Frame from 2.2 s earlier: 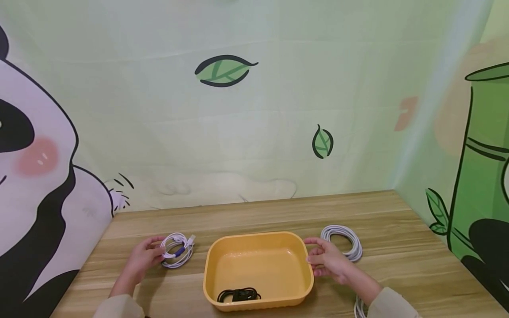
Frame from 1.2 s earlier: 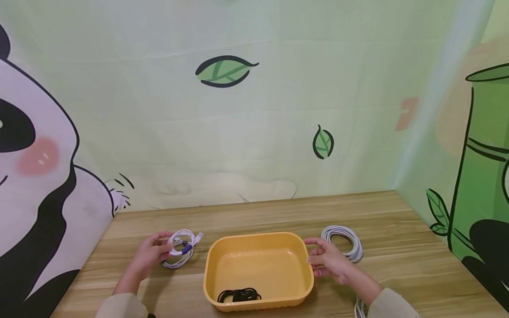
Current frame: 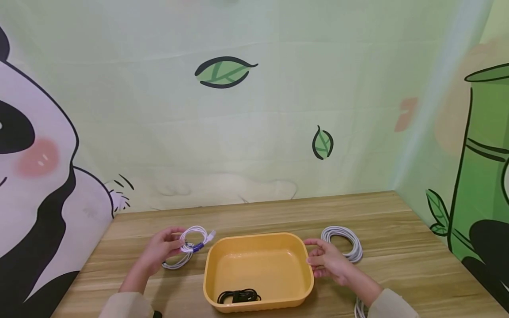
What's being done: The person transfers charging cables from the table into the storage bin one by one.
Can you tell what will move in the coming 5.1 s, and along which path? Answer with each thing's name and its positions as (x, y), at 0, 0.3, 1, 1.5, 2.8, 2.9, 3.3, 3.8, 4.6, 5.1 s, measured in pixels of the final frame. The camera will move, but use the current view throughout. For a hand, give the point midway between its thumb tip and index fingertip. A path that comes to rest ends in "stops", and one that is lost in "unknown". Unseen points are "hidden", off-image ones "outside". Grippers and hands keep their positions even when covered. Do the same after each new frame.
small white coiled cable with blue strap: (194, 238) (197, 240) (203, 242) (209, 242) (221, 250) (222, 251) (225, 255) (228, 260) (234, 268) (234, 271)
left hand: (188, 229) (190, 230) (197, 232) (202, 232) (214, 238) (214, 239) (218, 241) (222, 245) (228, 251) (228, 253)

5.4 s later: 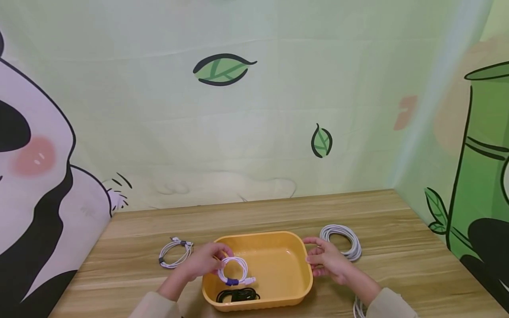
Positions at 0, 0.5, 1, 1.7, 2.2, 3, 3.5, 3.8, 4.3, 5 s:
left hand: (227, 254) (230, 255) (229, 257) (231, 256) (231, 257) (234, 257) (234, 251) (235, 247) (231, 241) (219, 235)

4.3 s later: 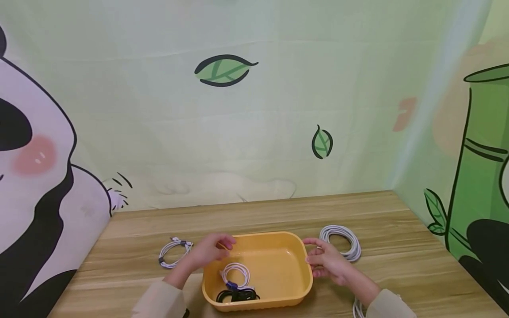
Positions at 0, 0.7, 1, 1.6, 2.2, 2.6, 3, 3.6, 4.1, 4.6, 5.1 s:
left hand: (231, 241) (219, 235) (213, 234) (203, 235) (194, 232) (189, 234) (184, 236) (177, 240) (173, 242) (168, 244) (167, 245)

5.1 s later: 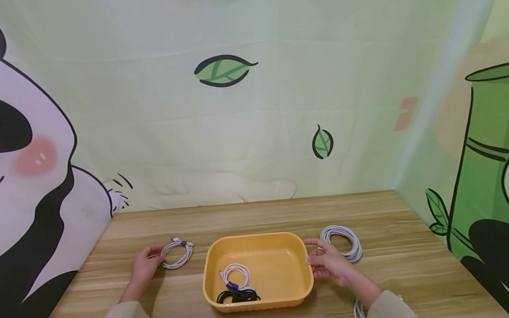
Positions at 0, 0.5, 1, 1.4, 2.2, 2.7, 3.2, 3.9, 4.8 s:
white coiled cable with gray straps: (177, 254) (177, 253) (178, 255) (180, 256) (182, 257) (182, 256) (184, 253) (186, 248) (195, 244)
left hand: (168, 245) (168, 246) (170, 246) (171, 246) (173, 247) (174, 246) (175, 243) (178, 238) (186, 232)

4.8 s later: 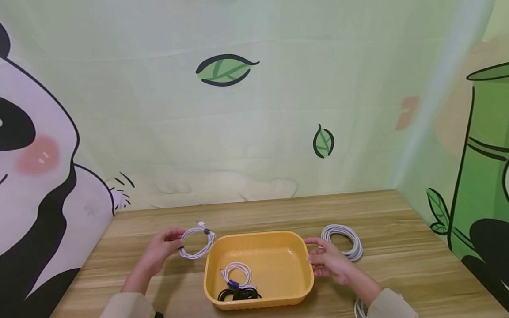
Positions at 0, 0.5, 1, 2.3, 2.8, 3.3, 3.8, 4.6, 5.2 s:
white coiled cable with gray straps: (196, 242) (201, 243) (205, 245) (218, 252) (221, 256) (224, 258) (229, 260) (233, 261) (234, 262)
left hand: (187, 230) (193, 231) (197, 231) (209, 236) (213, 239) (216, 239) (222, 239) (226, 240) (227, 241)

